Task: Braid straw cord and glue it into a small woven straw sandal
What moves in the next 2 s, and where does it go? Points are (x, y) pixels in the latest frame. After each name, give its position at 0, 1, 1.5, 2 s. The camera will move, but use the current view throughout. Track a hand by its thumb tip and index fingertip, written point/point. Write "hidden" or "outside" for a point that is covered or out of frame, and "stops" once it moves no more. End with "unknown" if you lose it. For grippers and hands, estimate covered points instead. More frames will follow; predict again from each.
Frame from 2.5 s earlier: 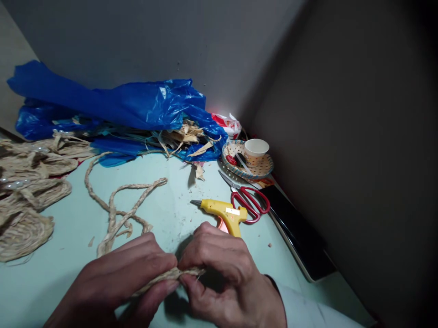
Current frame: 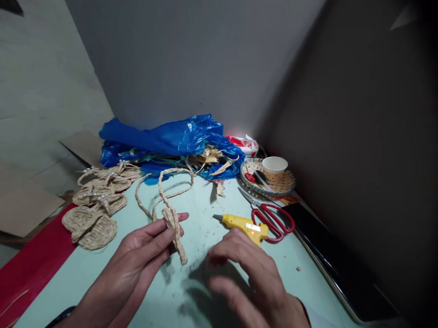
braided straw cord with folded end: (172, 221) (195, 248) (208, 258) (210, 259)
left hand: (188, 224)/(189, 218) (204, 259)/(210, 246) (214, 270)/(214, 258) (218, 269)/(215, 271)
right hand: (167, 298)/(176, 257) (208, 247)/(203, 265) (211, 250)/(216, 241) (211, 252)/(217, 249)

